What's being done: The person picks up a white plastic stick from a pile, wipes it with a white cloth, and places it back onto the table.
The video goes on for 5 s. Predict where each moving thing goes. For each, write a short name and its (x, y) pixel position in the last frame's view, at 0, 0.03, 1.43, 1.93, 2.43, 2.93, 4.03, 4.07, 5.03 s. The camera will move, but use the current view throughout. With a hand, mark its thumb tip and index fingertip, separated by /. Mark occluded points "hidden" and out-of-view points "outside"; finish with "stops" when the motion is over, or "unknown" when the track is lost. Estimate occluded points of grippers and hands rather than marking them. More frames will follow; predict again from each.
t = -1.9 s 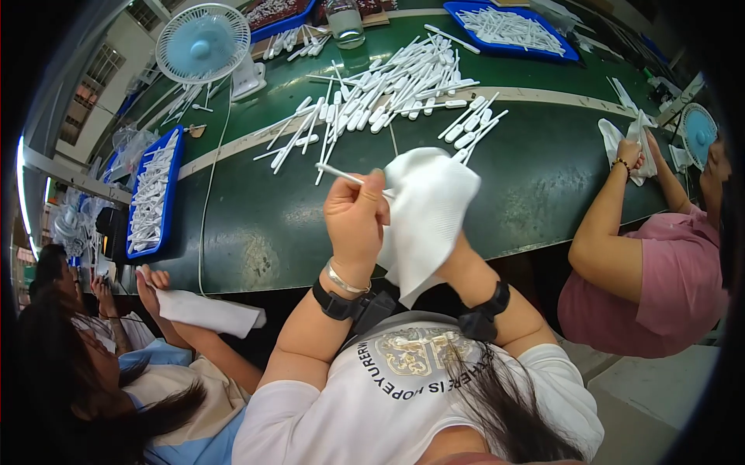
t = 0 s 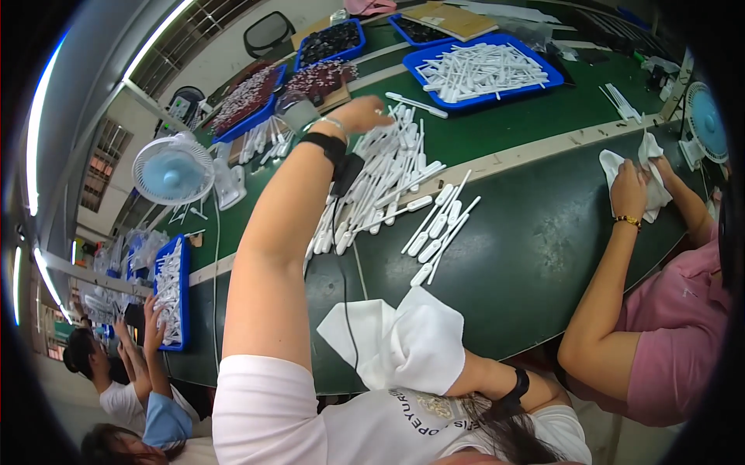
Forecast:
white cloth: (402, 343) (401, 344) (395, 353) (394, 351) (391, 349) (386, 348) (392, 346) (394, 348) (387, 354)
pile of white plastic sticks: (378, 180) (378, 180) (389, 201) (363, 238) (352, 256) stops
white plastic stick: hidden hidden (328, 175) (328, 175) (325, 178) (317, 177) (273, 229) (274, 230) (286, 295)
left hand: (391, 119)/(381, 101) (384, 131)/(372, 111) (400, 183)/(383, 168) (383, 236)/(370, 205) (322, 192)/(322, 180) (316, 195)/(308, 185) (276, 247)/(276, 240) (274, 252)/(275, 245) (266, 246)/(269, 232)
right hand: (401, 377)/(401, 367) (401, 374)/(404, 365) (405, 334)/(404, 332) (407, 348)/(403, 315) (402, 349)/(398, 324) (399, 345)/(397, 324) (408, 353)/(405, 317) (407, 355)/(404, 318) (399, 360)/(398, 332)

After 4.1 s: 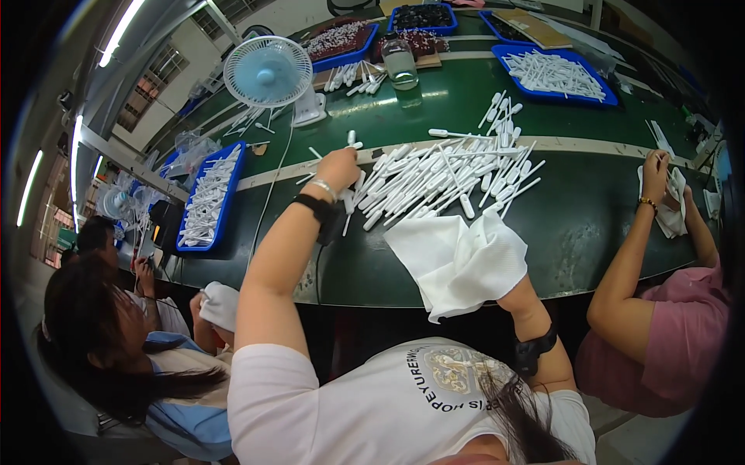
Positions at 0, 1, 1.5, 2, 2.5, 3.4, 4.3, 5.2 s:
white cloth: (460, 260) (457, 260) (457, 259) (455, 258) (460, 264) (478, 262) (467, 269) (465, 275)
pile of white plastic sticks: (435, 177) (435, 177) (435, 177) (449, 178) (435, 188) (462, 178) (469, 191) (411, 194)
white plastic stick: (352, 151) (353, 205) (353, 205) hidden hidden hidden hidden hidden
left hand: (349, 167)/(350, 163) (341, 162)/(345, 151) (390, 161)/(392, 143) (462, 169)/(457, 144) (435, 204)/(443, 173) (510, 123)/(498, 115) (509, 173)/(511, 167) (412, 249)/(414, 241)
right hand: (470, 269)/(475, 234) (468, 266)/(472, 240) (468, 271)/(472, 233) (468, 261)/(468, 235) (459, 276)/(466, 232) (467, 283)/(473, 230) (472, 285)/(475, 246) (496, 269)/(491, 234)

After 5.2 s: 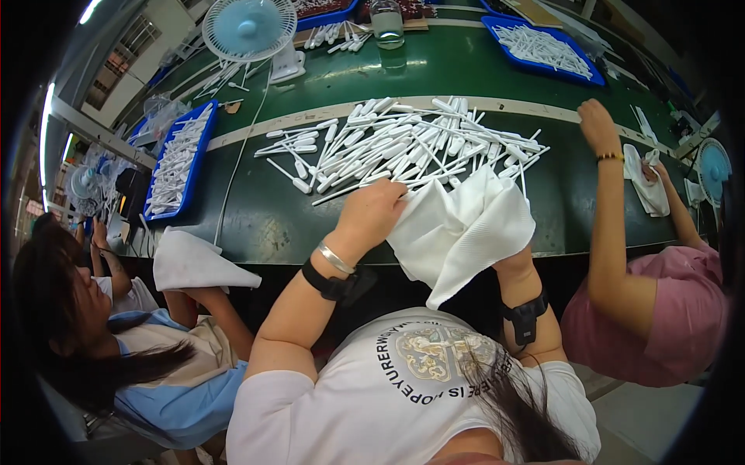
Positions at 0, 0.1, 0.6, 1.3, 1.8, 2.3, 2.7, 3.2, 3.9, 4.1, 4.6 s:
white cloth: (461, 229) (456, 232) (448, 236) (437, 218) (436, 230) (448, 231) (453, 233) (456, 225) (446, 232) (444, 233) (451, 228)
white plastic stick: hidden hidden (377, 189) (412, 202) (443, 214) (430, 198) (453, 207) (442, 233) (434, 212) (434, 208) (434, 240)
left hand: (402, 202)/(403, 195) (409, 208)/(407, 200) (375, 200)/(367, 197) (438, 238)/(437, 226) (406, 227)/(416, 238) (395, 222)/(406, 228) (413, 232)/(420, 231) (410, 249)/(415, 251) (411, 245)/(417, 248) (410, 245)/(417, 246) (419, 258)/(417, 247)
right hand: (495, 222)/(488, 188) (477, 223)/(473, 191) (455, 235)/(464, 194) (436, 217)/(436, 196) (430, 238)/(411, 218) (437, 216)/(434, 189) (432, 235)/(429, 195) (462, 206)/(456, 186) (433, 227)/(436, 203) (428, 233)/(429, 210) (470, 216)/(465, 199)

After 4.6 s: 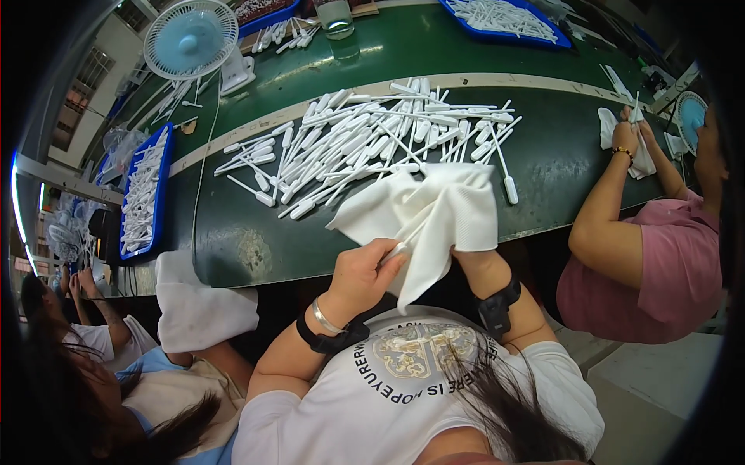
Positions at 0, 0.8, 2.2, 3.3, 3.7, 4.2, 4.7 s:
white cloth: (428, 219) (426, 237) (416, 224) (419, 237) (423, 229) (436, 225) (425, 222)
white plastic stick: (412, 235) (393, 188) (340, 184) (359, 187) (381, 198) (426, 161) (403, 140)
left hand: (398, 256)/(395, 245) (382, 224)/(388, 215) (329, 170)/(340, 180) (359, 182)/(359, 187) (396, 206)/(395, 198) (405, 205)/(399, 187) (398, 179)/(399, 164)
right hand: (447, 203)/(439, 185) (399, 247)/(392, 213) (402, 206)/(402, 191) (394, 217)/(400, 207) (396, 208)/(396, 189) (420, 201)/(417, 190) (409, 203)/(412, 185)

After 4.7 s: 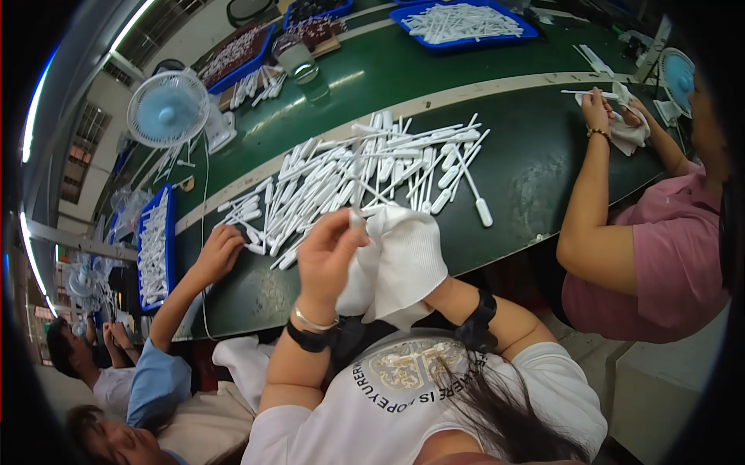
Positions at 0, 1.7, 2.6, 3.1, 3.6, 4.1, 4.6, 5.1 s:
white cloth: (396, 262) (416, 273) (404, 251) (401, 263) (387, 269) (394, 269) stops
white plastic stick: hidden hidden (344, 242) (347, 231) (397, 242) hidden hidden hidden
left hand: (357, 230)/(357, 215) (403, 216)/(400, 210) (369, 277)/(367, 264) (361, 267)/(361, 258) (383, 273)/(379, 262) (386, 275)/(384, 262) (375, 268)/(385, 271) (363, 265)/(378, 275)
right hand: (378, 246)/(378, 229) (404, 279)/(404, 263) (391, 231)/(390, 212) (394, 249)/(390, 227) (383, 265)/(377, 246) (395, 267)/(391, 243) (400, 271)/(393, 244) (392, 261)/(393, 234)

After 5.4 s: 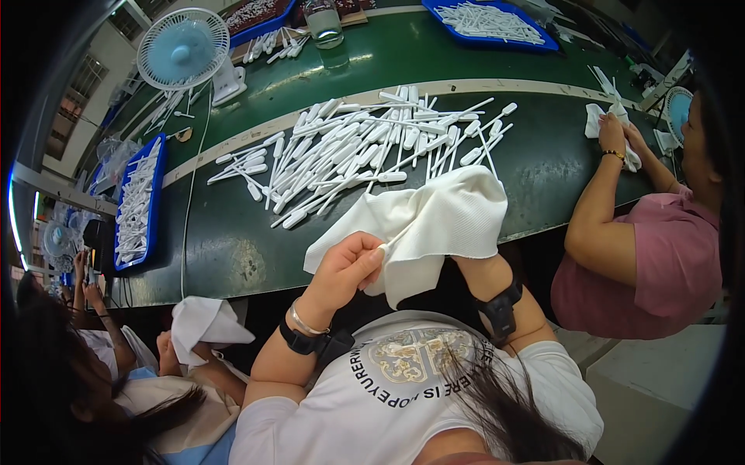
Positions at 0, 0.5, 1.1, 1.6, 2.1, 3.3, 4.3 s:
white cloth: (425, 229) (432, 227) (416, 238) (411, 245) (410, 244) (424, 233) (456, 227)
white plastic stick: (404, 229) (387, 223) (391, 223) (391, 185) (325, 186) (368, 193) (457, 9)
left hand: (379, 250)/(387, 250) (359, 249)/(359, 241) (394, 228)/(389, 215) (394, 198)/(397, 192) (298, 169)/(319, 176) (388, 203)/(397, 207) (464, 25)/(460, 20)
right hand: (434, 215)/(437, 189) (431, 216)/(437, 190) (415, 233)/(403, 209) (394, 231)/(384, 210) (407, 244)/(398, 216) (402, 225)/(398, 204) (439, 235)/(434, 211)

